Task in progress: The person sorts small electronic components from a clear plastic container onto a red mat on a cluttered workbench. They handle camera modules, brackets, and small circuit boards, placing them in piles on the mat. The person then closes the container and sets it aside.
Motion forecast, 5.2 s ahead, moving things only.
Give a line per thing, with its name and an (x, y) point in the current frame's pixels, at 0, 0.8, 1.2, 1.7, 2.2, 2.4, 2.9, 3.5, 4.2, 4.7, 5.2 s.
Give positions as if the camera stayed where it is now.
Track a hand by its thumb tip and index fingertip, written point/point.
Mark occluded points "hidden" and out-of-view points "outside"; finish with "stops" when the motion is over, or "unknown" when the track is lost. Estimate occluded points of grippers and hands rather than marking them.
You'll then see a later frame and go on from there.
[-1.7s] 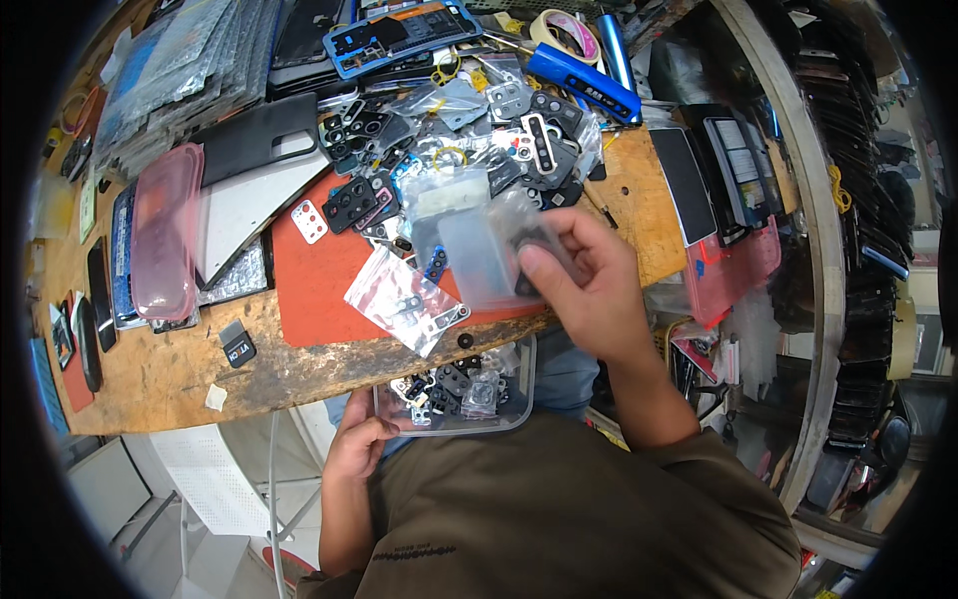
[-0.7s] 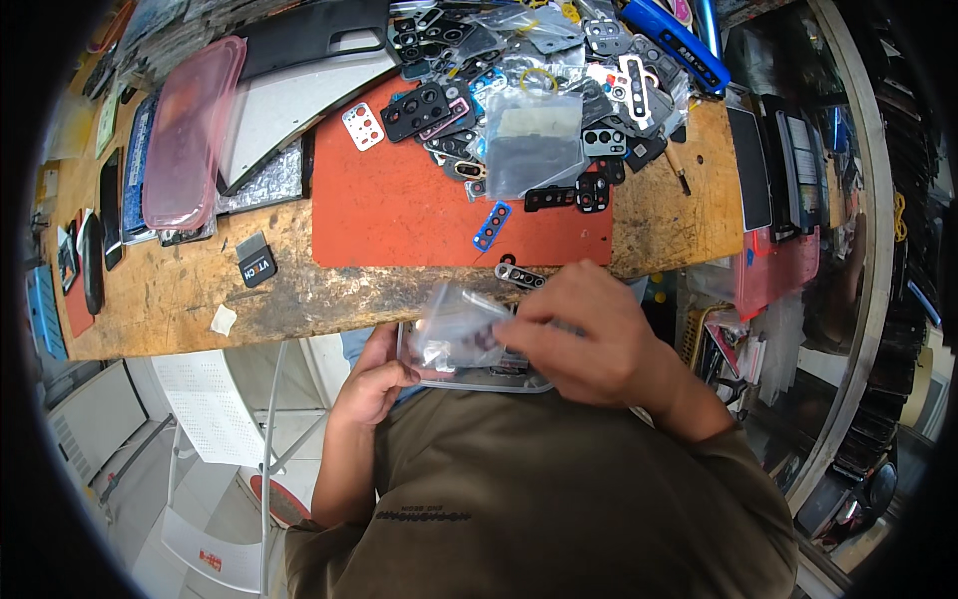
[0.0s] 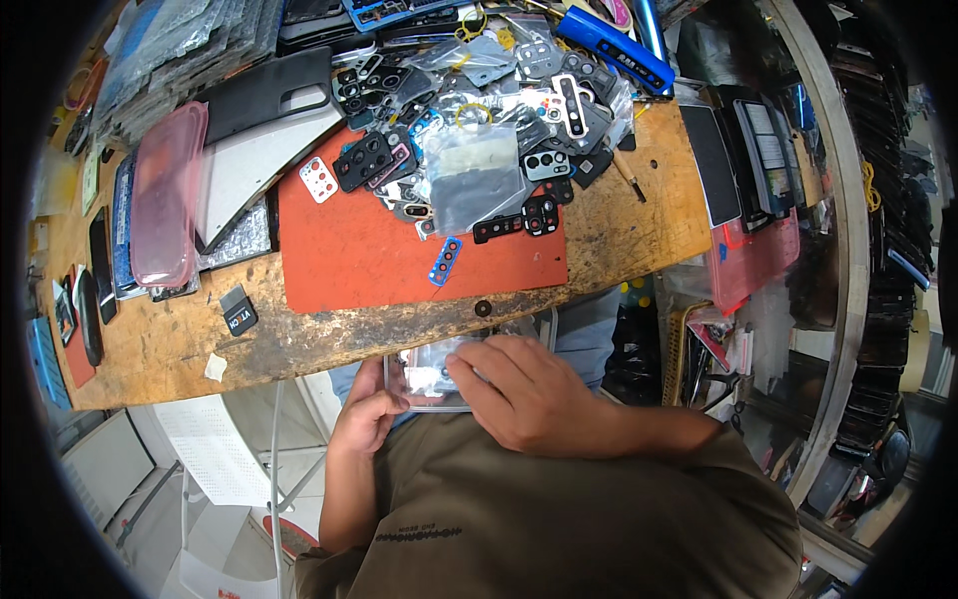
clear plastic container: (461, 371) (465, 370) (464, 371) (470, 362) (469, 367) (470, 367) (465, 369) (437, 366) (441, 368) (469, 360) (475, 354)
red-striped zip bag with small lens part: (428, 373) (445, 365) (441, 365) (449, 362) hidden hidden hidden hidden hidden hidden hidden
grey translucent plastic pouch: (476, 177) (443, 192) (412, 233) (439, 233) (484, 360) (483, 360) (487, 363) hidden hidden hidden hidden
blue camera lens strip: (445, 262) (445, 262) hidden hidden hidden hidden hidden (432, 303) (416, 322) stops
silver oblong camera bezel: (470, 328) (471, 370) (471, 366) (472, 367) hidden hidden hidden hidden hidden hidden hidden
black oblong camera cover: (497, 228) (481, 243) (453, 309) (453, 309) (453, 309) (453, 309) (453, 309) hidden hidden hidden hidden
black square camera cover: (540, 216) (540, 216) (540, 216) (540, 216) (540, 216) (540, 216) (506, 311) hidden hidden hidden hidden
pale blue camera bracket: hidden hidden hidden hidden (440, 270) (440, 270) (440, 270) (449, 324) hidden hidden hidden
small clear bag with black lens cover: hidden hidden hidden hidden hidden hidden hidden hidden hidden (525, 204) (569, 188)
right hand: (481, 387)/(459, 356) (491, 268)/(501, 221) (448, 266)/(460, 204) (480, 240)/(477, 224) (521, 411)/(522, 389) (503, 429)/(497, 400) (507, 355)/(500, 306) (445, 380)/(432, 320) (470, 359)/(456, 311) (518, 215)/(530, 159) (591, 191)/(587, 180)

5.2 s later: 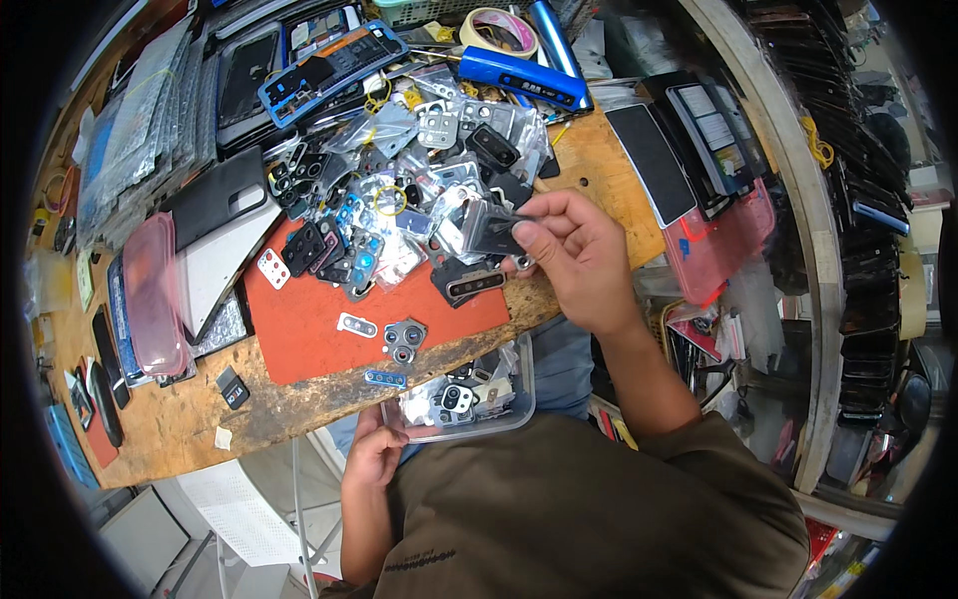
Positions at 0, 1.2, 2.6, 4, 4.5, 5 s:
small clear bag with black lens cover: (494, 231) (447, 314) hidden hidden hidden hidden
left hand: (394, 443)/(392, 378) (400, 447)/(396, 375) (401, 447)/(399, 372) (377, 426)/(363, 417) (436, 391)/(432, 355) (451, 417)/(447, 402)
right hand: (518, 227)/(514, 217) (489, 274)/(495, 216) (515, 285)/(460, 249) (493, 331)/(447, 277) (504, 356)/(467, 298) (445, 308)/(404, 258)

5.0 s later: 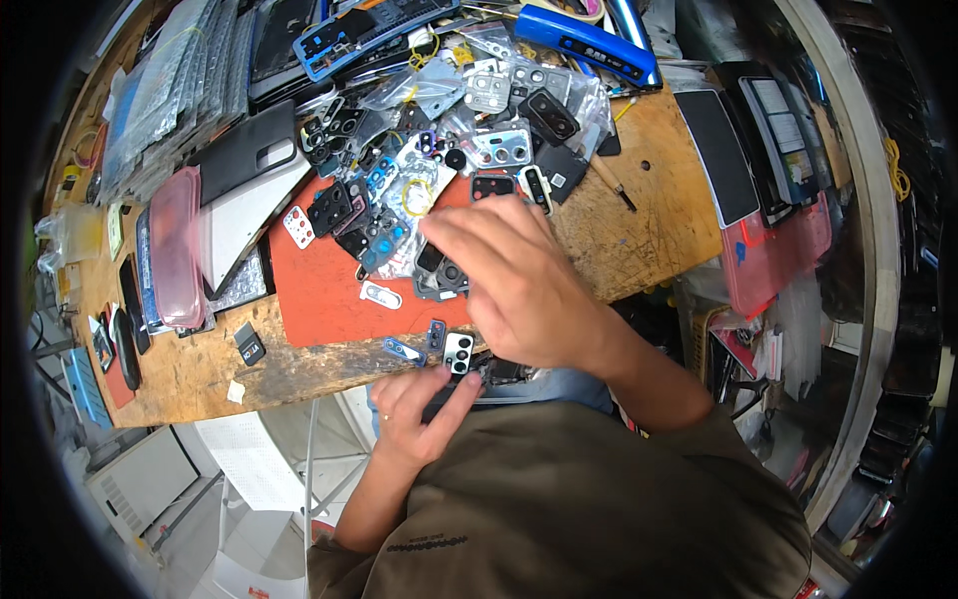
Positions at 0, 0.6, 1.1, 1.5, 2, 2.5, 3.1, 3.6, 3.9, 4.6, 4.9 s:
zip bag with handwritten label: hidden hidden hidden hidden hidden (438, 274) (448, 277) (483, 266) (434, 380) hidden hidden
small zip bag of shiny lens parts: hidden hidden hidden hidden hidden hidden (491, 280) (552, 247) (503, 303) (421, 370) (464, 378)
left hand: (472, 396)/(469, 381) (452, 426)/(456, 415) (463, 389)/(468, 358) (367, 294)/(340, 239) (429, 349)/(429, 308) (424, 339)/(394, 285) (448, 386)/(448, 372) (485, 401)/(469, 361) (445, 377)/(433, 363) (449, 370)/(416, 318) (457, 392)/(442, 356)
right hand: (479, 284)/(439, 227) (475, 340)/(446, 307) (502, 320)/(479, 277) (477, 319)/(451, 282) (479, 318)/(472, 288) (475, 290)/(454, 238) (472, 294)/(468, 242) (509, 267)/(502, 264) (549, 246)/(478, 270) (517, 434)/(455, 363) (543, 283)/(494, 253)

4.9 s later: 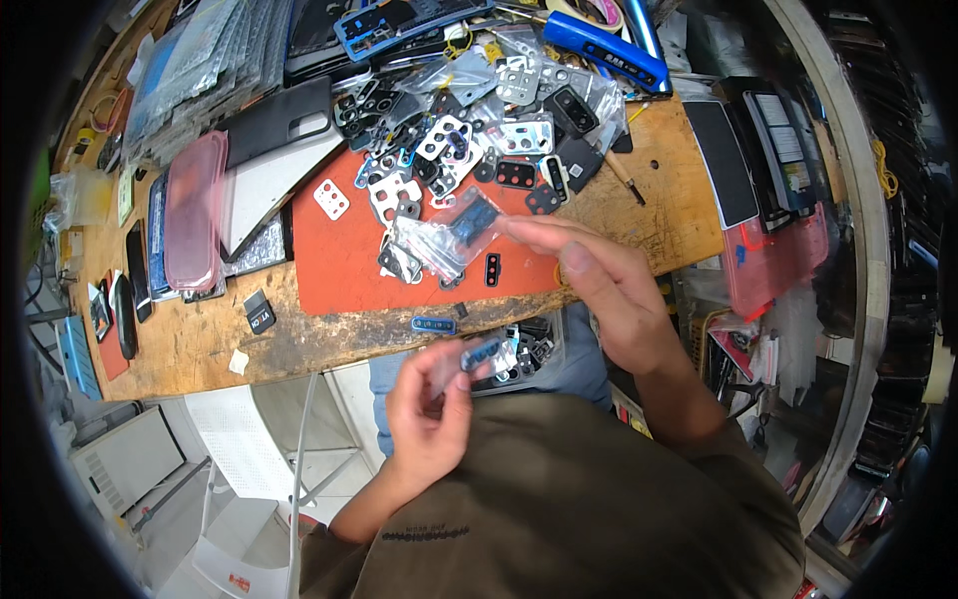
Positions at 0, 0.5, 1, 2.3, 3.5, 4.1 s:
small zip bag of shiny lens parts: (473, 359) (414, 387) hidden hidden hidden hidden
zip bag with dark blue lens glass: (472, 222) (498, 284) (537, 248) (665, 201) stops
bunch of camera covers and plastic bags: (461, 123) (461, 123) (461, 123) (450, 132) (456, 202) (449, 277)
left hand: (465, 373)/(453, 336) (424, 351)/(416, 329) (419, 274)/(414, 221) (384, 156)/(367, 95) (422, 190)/(423, 144) (430, 229)/(403, 183)
right hand: (561, 258)/(514, 231) (517, 290)/(500, 240) (569, 233)/(515, 227) (509, 135)/(525, 77) (484, 221)/(490, 155) (448, 232)/(468, 172)

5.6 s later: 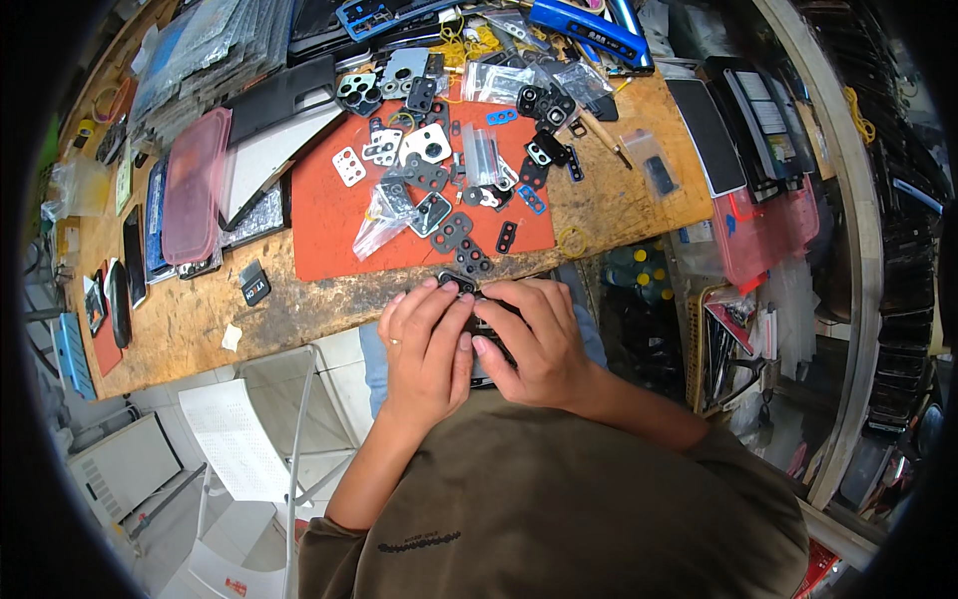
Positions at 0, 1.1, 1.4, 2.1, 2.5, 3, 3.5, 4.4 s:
clear plastic container: (479, 341) (481, 334) (470, 353) (480, 369) (479, 363) stops
bunch of camera covers and plastic bags: (473, 314) (475, 330) (467, 352) (478, 369) (478, 363) stops
grey-blue camera plate: (403, 72) (403, 72) (403, 72) (403, 72) (403, 72) (403, 72) (403, 72) (412, 97)
left hand: (460, 334)/(466, 294) (414, 349)/(394, 308) (403, 364)/(385, 316) (416, 375)/(401, 332) (409, 374)/(392, 333) (443, 294)/(443, 252) (434, 252)/(432, 222) (364, 138)/(380, 102)
right hand: (484, 338)/(480, 303) (518, 348)/(519, 311) (538, 318)/(528, 292) (555, 339)/(541, 311) (552, 330)/(537, 302) (570, 242)/(577, 218) (591, 81)/(593, 63) (433, 107)/(426, 80)

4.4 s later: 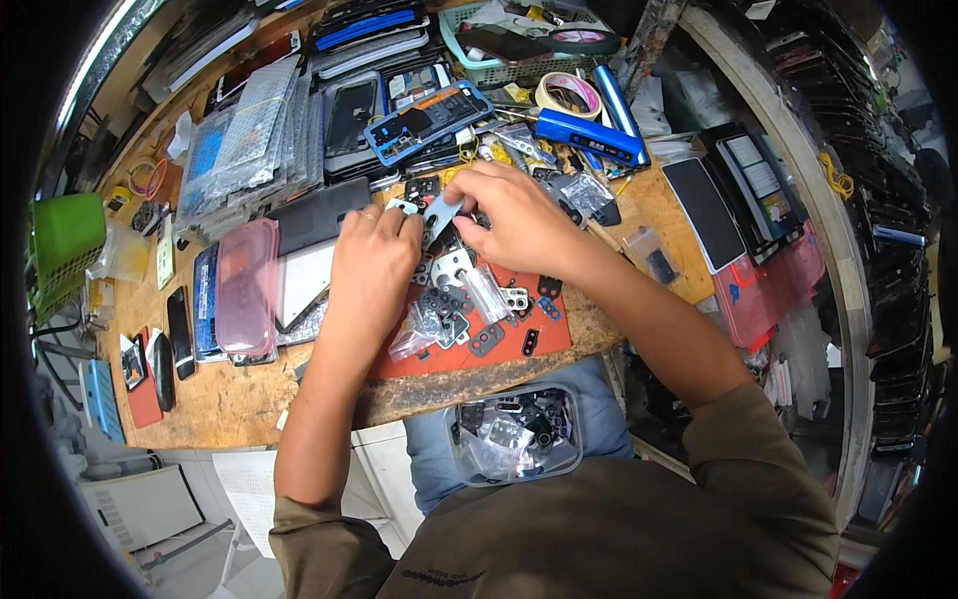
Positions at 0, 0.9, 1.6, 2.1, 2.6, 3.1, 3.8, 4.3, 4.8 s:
grey-blue camera plate: (440, 216) (530, 410) (530, 410) (530, 410) hidden hidden hidden hidden hidden
bundle of clear sleeves and lens covers: (484, 294) (484, 294) (439, 296) (442, 280) (526, 437) (531, 433) (538, 408) stops
left hand: (399, 250)/(411, 217) (452, 403)/(438, 369) (431, 340)/(421, 244) (420, 320)/(417, 221) (506, 474)/(509, 401) (518, 480)/(496, 410) (456, 409)/(441, 368) (393, 255)/(389, 223) (421, 278)/(427, 238)
right hand: (458, 223)/(451, 198) (529, 363)/(529, 311) (457, 338)/(442, 264) (454, 316)/(441, 269) (548, 467)/(520, 407) (530, 398)/(537, 394) (503, 252)/(485, 215) (461, 245)/(443, 225) (449, 211)/(442, 192)

